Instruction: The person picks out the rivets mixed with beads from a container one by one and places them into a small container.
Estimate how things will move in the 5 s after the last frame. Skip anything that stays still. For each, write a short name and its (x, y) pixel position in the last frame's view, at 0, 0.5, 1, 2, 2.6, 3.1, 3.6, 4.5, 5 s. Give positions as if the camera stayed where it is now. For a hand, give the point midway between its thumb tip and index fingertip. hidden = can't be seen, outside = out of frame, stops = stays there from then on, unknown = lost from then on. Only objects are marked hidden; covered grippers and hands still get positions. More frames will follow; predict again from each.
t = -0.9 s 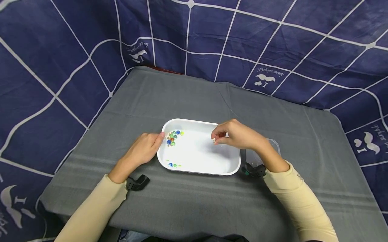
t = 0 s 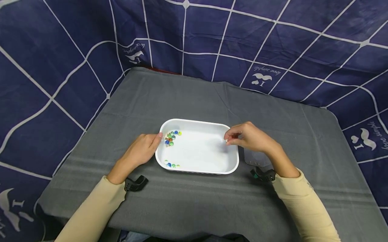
small silver rivet: (226, 141) (233, 139) (239, 140) (257, 142) (264, 139) hidden hidden hidden hidden
right hand: (225, 144) (232, 143) (239, 142) (257, 142) (265, 143) (268, 143) (269, 143) (262, 139) (255, 135)

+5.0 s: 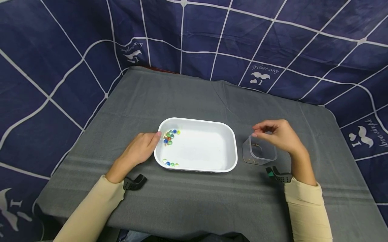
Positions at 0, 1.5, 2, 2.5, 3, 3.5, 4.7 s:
right hand: (254, 133) (228, 123) (220, 122) (209, 120) (199, 120) (191, 121) (170, 126)

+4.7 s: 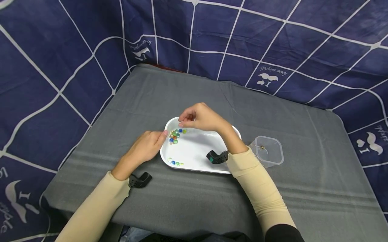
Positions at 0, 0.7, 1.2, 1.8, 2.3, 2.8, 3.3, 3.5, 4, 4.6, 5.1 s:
small gold rivet: hidden hidden hidden hidden hidden hidden (173, 143) (173, 143) (170, 143) (174, 138) (177, 136)
right hand: (177, 125) (173, 137) (170, 143) (169, 146) (170, 147) (169, 148) (168, 149) (168, 149) (168, 147) (171, 141) (176, 139)

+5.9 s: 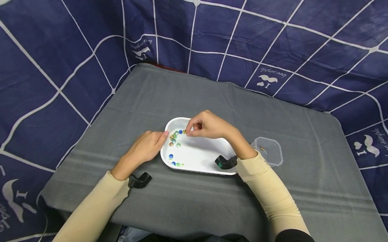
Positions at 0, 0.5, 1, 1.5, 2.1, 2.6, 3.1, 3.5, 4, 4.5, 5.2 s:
small gold rivet: (185, 132) (191, 136) (201, 136) (210, 135) (222, 135) (232, 134) (240, 135) (248, 135) (258, 137) (269, 139) (278, 138)
right hand: (185, 136) (192, 140) (202, 140) (211, 139) (224, 139) (234, 139) (243, 141) (251, 141) (261, 143) (272, 145) (281, 144)

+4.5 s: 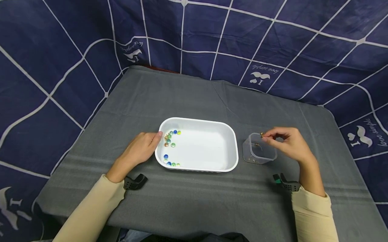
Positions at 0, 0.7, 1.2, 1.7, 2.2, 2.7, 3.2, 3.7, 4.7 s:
small gold rivet: (262, 134) (271, 134) hidden hidden hidden hidden hidden hidden hidden
right hand: (265, 141) (273, 139) (274, 140) (273, 139) (270, 138) (265, 136) (260, 132) (254, 130) (244, 126)

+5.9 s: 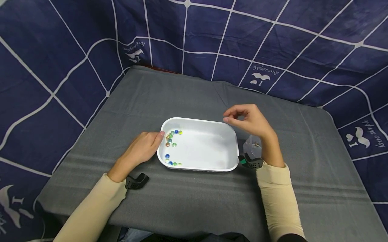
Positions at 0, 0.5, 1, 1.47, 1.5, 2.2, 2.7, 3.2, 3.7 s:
right hand: (223, 119) (212, 118) (204, 119) (196, 117) (195, 117) (187, 115) (179, 117) (171, 124) (169, 130)

